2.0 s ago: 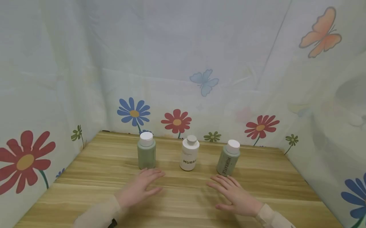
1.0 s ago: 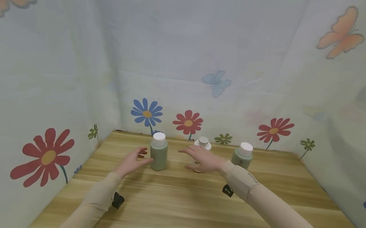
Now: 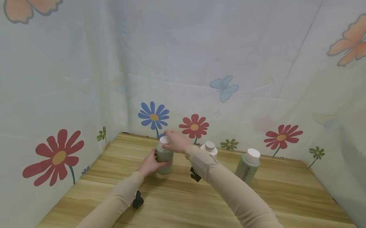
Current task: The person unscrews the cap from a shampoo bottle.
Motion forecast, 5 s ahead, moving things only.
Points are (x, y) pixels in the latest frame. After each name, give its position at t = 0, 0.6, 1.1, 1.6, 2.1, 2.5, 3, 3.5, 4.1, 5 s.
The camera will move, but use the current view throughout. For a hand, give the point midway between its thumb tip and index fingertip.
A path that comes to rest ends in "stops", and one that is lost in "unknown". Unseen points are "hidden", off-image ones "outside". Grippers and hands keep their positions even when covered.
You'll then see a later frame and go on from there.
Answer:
green shampoo bottle: (165, 159) (168, 158) (181, 165) (195, 187) (199, 197) stops
white bottle cap: (165, 141) (168, 140) (184, 143) (203, 170) (212, 187) (213, 189) (213, 188) (213, 192) stops
left hand: (162, 155) (167, 153) (180, 162) (194, 184) (197, 196) (198, 197) stops
right hand: (160, 140) (163, 138) (177, 145) (198, 169) (205, 183) (206, 186) (204, 182) (207, 190) (202, 184) (204, 187)

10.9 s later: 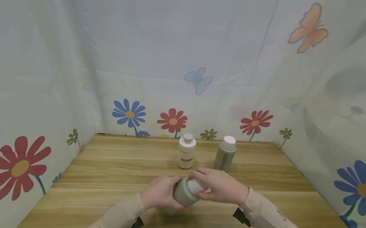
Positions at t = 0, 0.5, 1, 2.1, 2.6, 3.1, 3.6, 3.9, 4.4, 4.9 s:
green shampoo bottle: (182, 194) (181, 194) (181, 194) (136, 185) (118, 188) (107, 190) (102, 192) (100, 193) stops
white bottle cap: (197, 186) (196, 185) (197, 184) (159, 180) (137, 193) (131, 202) (126, 203) (124, 205) (121, 205) (119, 204)
left hand: (182, 192) (181, 194) (180, 194) (138, 180) (119, 181) (107, 184) (102, 185) (101, 186) (100, 187) (87, 174)
right hand: (188, 185) (185, 182) (190, 184) (156, 179) (134, 192) (127, 201) (122, 202) (120, 203) (119, 203) (136, 185)

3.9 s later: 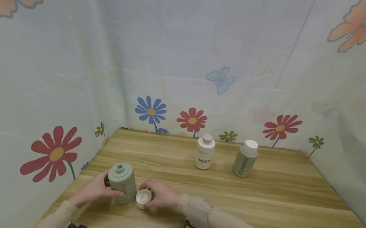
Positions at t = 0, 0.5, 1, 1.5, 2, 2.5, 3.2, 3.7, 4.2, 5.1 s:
white shampoo bottle: (205, 154) (205, 154) (205, 154) (205, 154) (205, 154) (204, 155) (204, 154) (205, 152) (204, 170) (200, 193)
small grey bottle cap: (208, 138) (208, 138) (208, 138) (208, 138) (208, 138) (208, 138) (207, 138) (210, 136) (215, 154) (216, 181)
left hand: (123, 178) (122, 179) (111, 166) (159, 139) (195, 146) (198, 149) (204, 152) (205, 152) (204, 171) (199, 197)
right hand: (140, 196) (138, 196) (155, 180) (189, 161) (212, 144) (202, 137) (200, 138) (203, 135) (206, 153) (207, 182)

